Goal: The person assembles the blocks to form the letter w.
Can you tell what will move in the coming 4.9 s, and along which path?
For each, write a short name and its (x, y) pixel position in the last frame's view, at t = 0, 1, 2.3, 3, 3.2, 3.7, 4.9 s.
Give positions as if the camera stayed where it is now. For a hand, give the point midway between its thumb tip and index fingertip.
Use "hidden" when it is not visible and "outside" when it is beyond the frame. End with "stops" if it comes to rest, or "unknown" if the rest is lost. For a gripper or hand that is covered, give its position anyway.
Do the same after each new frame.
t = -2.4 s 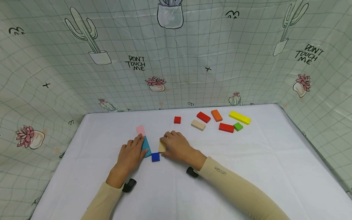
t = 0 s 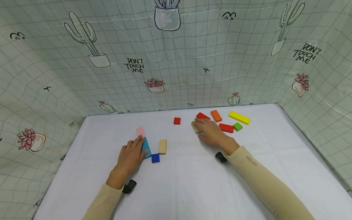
natural wood rectangular block: (196, 127) (195, 129) (177, 133) (168, 132) (166, 132) (164, 132) (164, 134)
right hand: (196, 128) (196, 129) (177, 134) (169, 131) stops

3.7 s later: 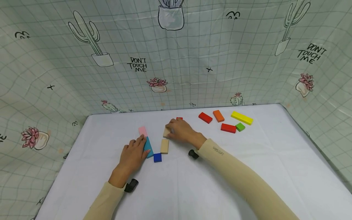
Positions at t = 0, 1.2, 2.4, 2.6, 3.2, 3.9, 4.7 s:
left hand: (150, 144) (150, 144) (165, 139) (167, 139) (168, 140) unknown
right hand: (168, 131) (170, 133) (186, 126) (186, 126) (184, 124) (181, 121) (178, 124)

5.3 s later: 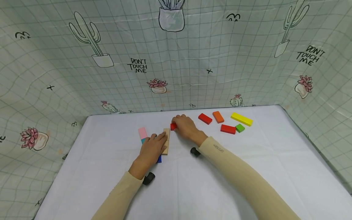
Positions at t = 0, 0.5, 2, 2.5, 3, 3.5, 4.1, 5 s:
red rectangular block: (228, 129) (228, 129) (227, 129) (226, 133) (227, 136) (227, 137) (220, 138) (194, 135)
right hand: (175, 126) (175, 126) (226, 129) (226, 133) (227, 133) (227, 135) (221, 138) (195, 135)

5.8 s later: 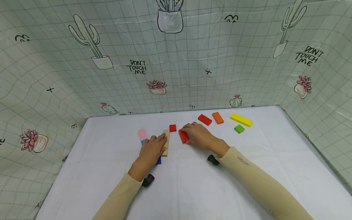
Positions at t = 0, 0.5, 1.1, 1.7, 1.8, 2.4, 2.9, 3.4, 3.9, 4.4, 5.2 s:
red rectangular block: (205, 120) (205, 120) (205, 120) (205, 120) (205, 120) (205, 120) (205, 120) (203, 120) (203, 121) (202, 125) (193, 143)
right hand: (185, 136) (183, 136) (183, 135) (190, 133) (193, 132) (209, 126) (209, 124) (206, 123) (204, 121) (201, 125) (193, 143)

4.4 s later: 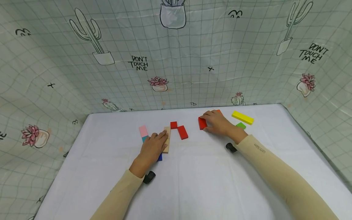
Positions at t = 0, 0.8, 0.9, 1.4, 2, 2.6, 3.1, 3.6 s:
red rectangular block: (203, 123) (194, 141) (193, 143) (191, 147) stops
right hand: (203, 123) (194, 141) (194, 143) (192, 146) (190, 147) (189, 146) (190, 146) (203, 141)

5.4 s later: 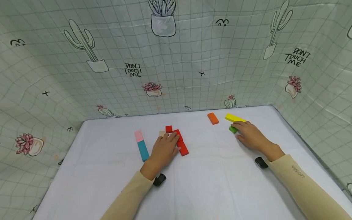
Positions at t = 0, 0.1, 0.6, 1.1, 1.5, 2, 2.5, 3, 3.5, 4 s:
small green square block: (233, 130) (233, 129) (233, 133) (214, 143) (200, 150) (195, 153) stops
right hand: (234, 130) (234, 131) (232, 135) (215, 143) (201, 151) (195, 154) (194, 154) (200, 146) (226, 128) (244, 124)

